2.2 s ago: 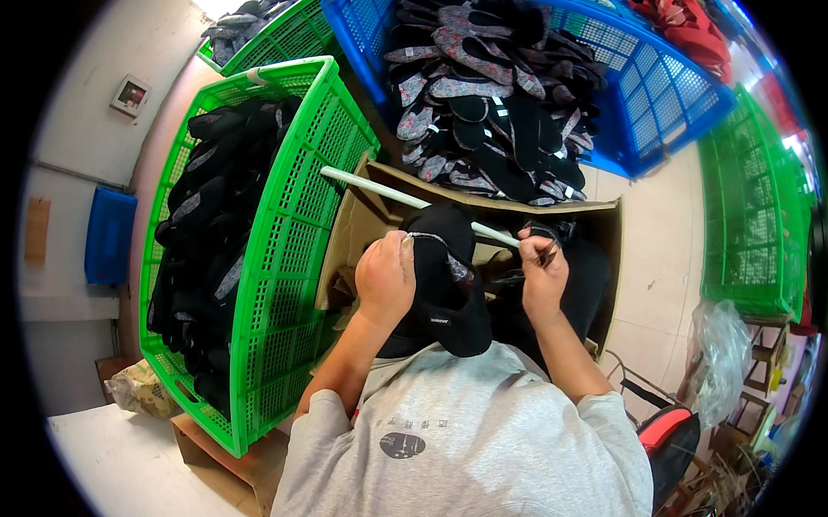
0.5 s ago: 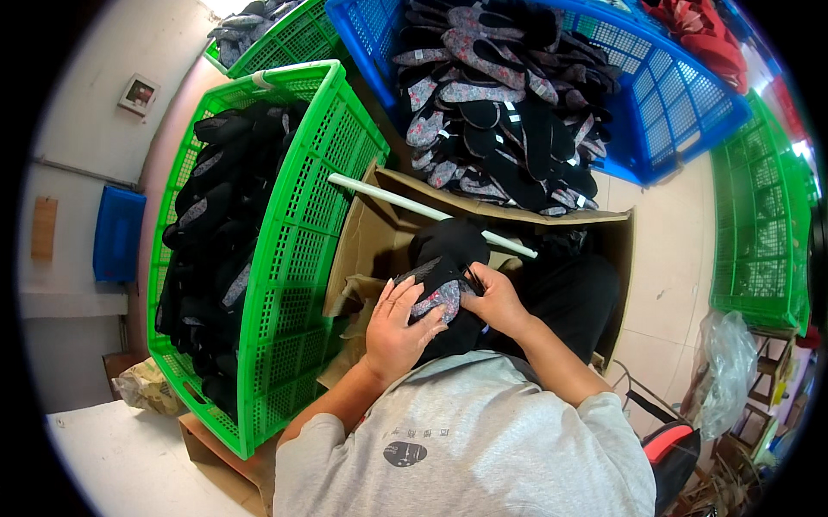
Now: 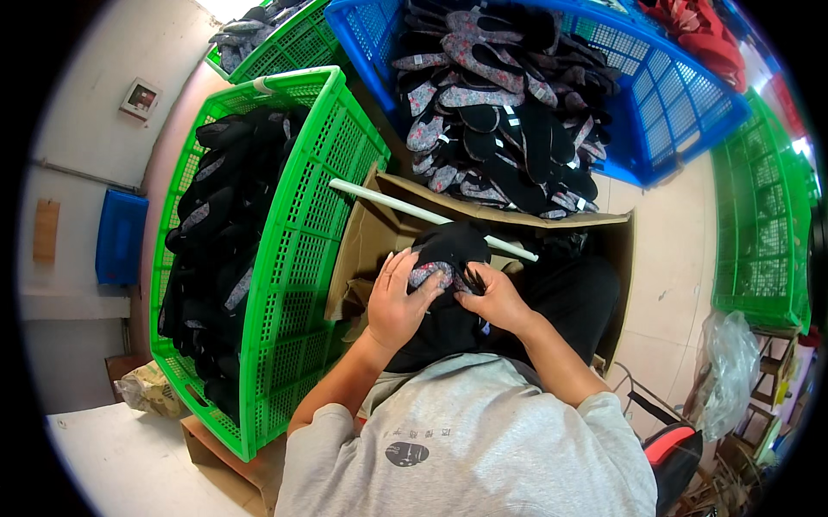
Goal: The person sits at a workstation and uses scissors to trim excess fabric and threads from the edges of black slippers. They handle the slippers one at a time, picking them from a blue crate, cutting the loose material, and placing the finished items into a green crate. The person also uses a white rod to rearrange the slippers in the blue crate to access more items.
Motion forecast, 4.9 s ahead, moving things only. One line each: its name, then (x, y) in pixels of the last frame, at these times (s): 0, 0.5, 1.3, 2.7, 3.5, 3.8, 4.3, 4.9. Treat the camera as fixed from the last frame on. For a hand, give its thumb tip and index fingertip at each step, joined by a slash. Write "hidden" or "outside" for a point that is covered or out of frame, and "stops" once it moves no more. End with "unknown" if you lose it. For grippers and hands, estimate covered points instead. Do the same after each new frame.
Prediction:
black slipper with floral insole: (440, 295) (443, 251) (429, 262) (445, 281) (449, 282) (456, 304) (459, 319) (460, 317)
small dark scissors: (472, 280) (464, 273) (488, 282) (525, 268) (528, 263) (527, 286) (512, 304) (513, 305)
left hand: (436, 289)/(439, 272) (421, 228)/(418, 227) (392, 243)/(399, 238) (376, 215)/(386, 219) (379, 223)/(386, 227) (407, 272)/(405, 255) (432, 297)/(435, 283) (437, 275)/(433, 273)
right hand: (458, 298)/(464, 289) (450, 290)/(459, 284) (463, 294)/(474, 295) (494, 276)/(493, 261) (503, 264)/(507, 261) (503, 291)/(502, 289) (492, 308)/(491, 308) (493, 308)/(493, 309)

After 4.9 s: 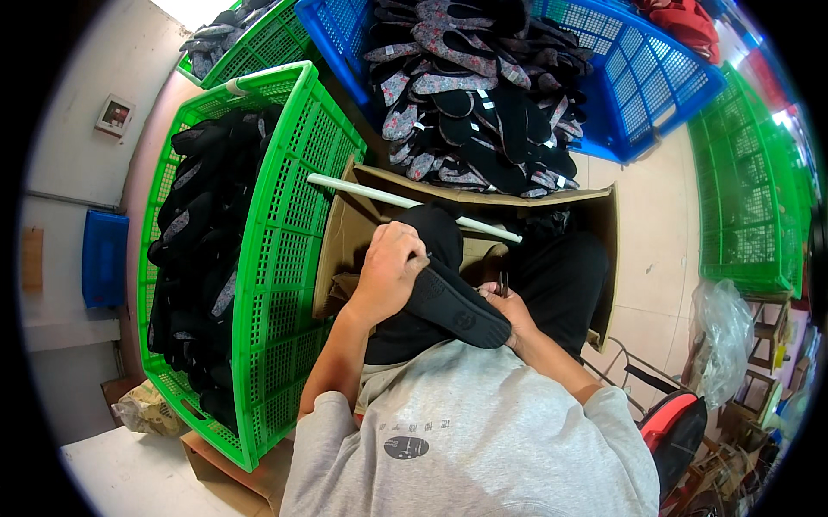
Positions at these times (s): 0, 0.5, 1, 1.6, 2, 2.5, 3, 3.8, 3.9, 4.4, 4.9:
black slipper with floral insole: (450, 300) (448, 300) (448, 300) (443, 308) (433, 300) (441, 265) (440, 274) (433, 250) (430, 246) (435, 322) (423, 280)
small dark scissors: (502, 284) (500, 284) (501, 284) (504, 285) (518, 273) (540, 254) (535, 265) (528, 269) (522, 269) (503, 251) (518, 253)
left hand: (423, 259)/(419, 256) (443, 225)/(441, 219) (460, 198)/(462, 198) (390, 240)/(385, 268) (380, 285)/(376, 306) (373, 254)/(369, 217) (358, 249)/(366, 231) (369, 223)/(379, 212) (364, 217)/(371, 204) (465, 270)/(461, 225) (450, 297)/(440, 299)
right hand: (482, 290)/(482, 291) (480, 290)/(479, 291) (481, 291)/(478, 291) (483, 288)/(484, 284) (498, 274)/(484, 285) (527, 249)/(515, 245) (521, 259)/(507, 255) (513, 261)/(504, 258) (509, 265)/(498, 262) (478, 263)/(469, 247) (493, 250)/(487, 241)

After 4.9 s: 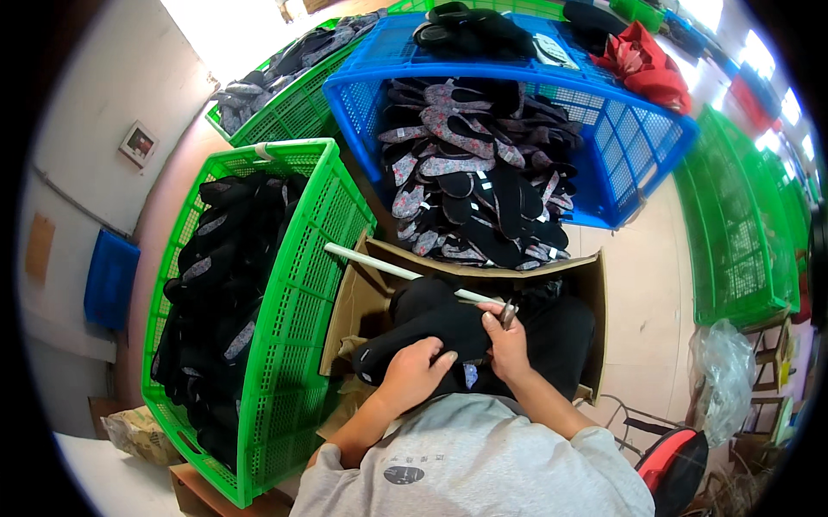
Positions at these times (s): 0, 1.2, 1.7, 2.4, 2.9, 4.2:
black slipper with floral insole: (424, 340) (457, 358) (431, 347) hidden hidden hidden
small dark scissors: (507, 315) (551, 320) (536, 331) (522, 327) (484, 265) (560, 232)
left hand: (447, 355)/(439, 357) (392, 354)/(396, 339) (361, 348)/(382, 354) (354, 347)/(356, 339) (424, 287)/(424, 274) (457, 105)/(454, 96)
right hand: (485, 314)/(480, 307) (540, 311)/(530, 314) (530, 319)/(516, 325) (507, 322)/(498, 327) (466, 264)/(460, 272) (549, 226)/(547, 229)

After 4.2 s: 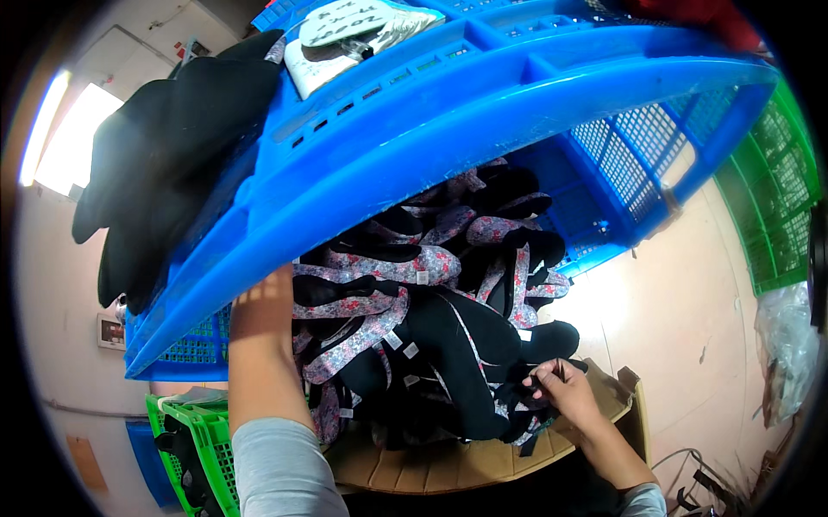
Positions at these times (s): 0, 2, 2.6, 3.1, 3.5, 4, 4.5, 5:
small dark scissors: (559, 372) (552, 381) (562, 356) (602, 321) (595, 324) stops
left hand: (309, 217)/(299, 201) (441, 413)/(420, 373) (321, 206)/(315, 187) (333, 189)/(328, 174) (348, 182)/(343, 169) (341, 183)/(336, 172) (299, 220)/(294, 210) (302, 317)/(300, 303)
right hand: (539, 371)/(536, 376) (535, 382)/(532, 383) (543, 355)/(537, 357) (584, 318)/(578, 317) (577, 322)/(571, 323) (574, 325)/(569, 328) (575, 321)/(571, 324) (574, 317)/(568, 321)

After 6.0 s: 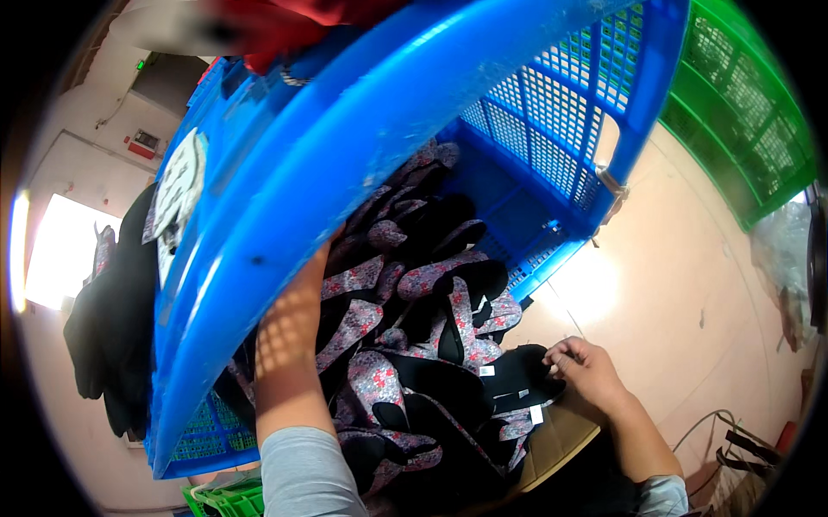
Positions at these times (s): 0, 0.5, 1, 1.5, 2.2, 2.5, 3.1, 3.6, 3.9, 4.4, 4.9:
small dark scissors: (571, 357) (576, 349) (577, 341) (575, 335) (572, 338) stops
inside-out floral slipper: hidden (380, 187) (384, 208) (378, 296) (350, 461) (347, 459) (343, 459) hidden hidden hidden (344, 467)
inside-out floral slipper: hidden hidden hidden hidden hidden hidden hidden (353, 214) (355, 214) (364, 222) (372, 304)
left hand: (340, 215)/(332, 177) (345, 211)/(345, 193) (356, 218)/(360, 200) (329, 287)/(342, 268) (326, 473)/(340, 459) (326, 464)/(338, 450) (319, 467)/(333, 450) (410, 225)/(410, 193) (403, 217)/(398, 203) (409, 233)/(403, 216) (343, 350)/(352, 331)

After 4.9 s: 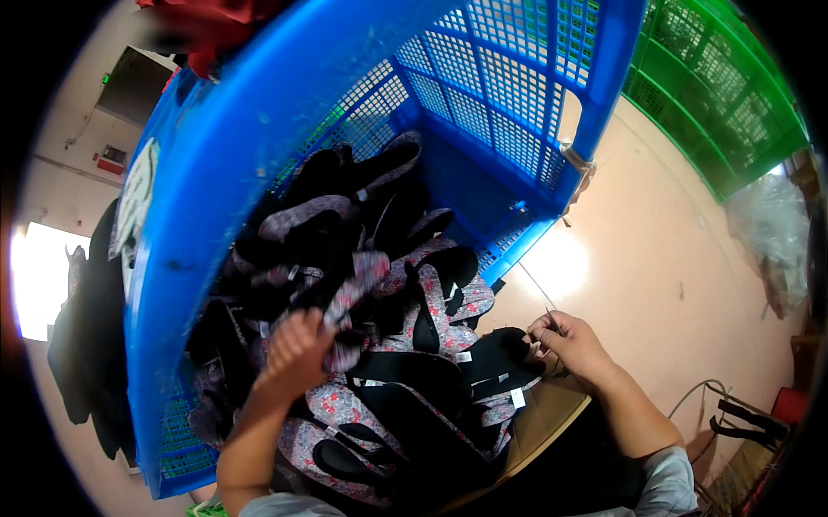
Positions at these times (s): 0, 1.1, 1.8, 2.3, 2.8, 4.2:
bunch of inside-out floral slippers: hidden (429, 245) (422, 246) (415, 296) (383, 413) (381, 476)
inside-out floral slipper: hidden hidden hidden hidden (456, 299) (500, 318)
left hand: (324, 345)/(331, 325) (435, 239)/(420, 205) (405, 238)/(405, 231) (393, 278)/(398, 269) (342, 413)/(368, 407) (369, 488)/(365, 472)

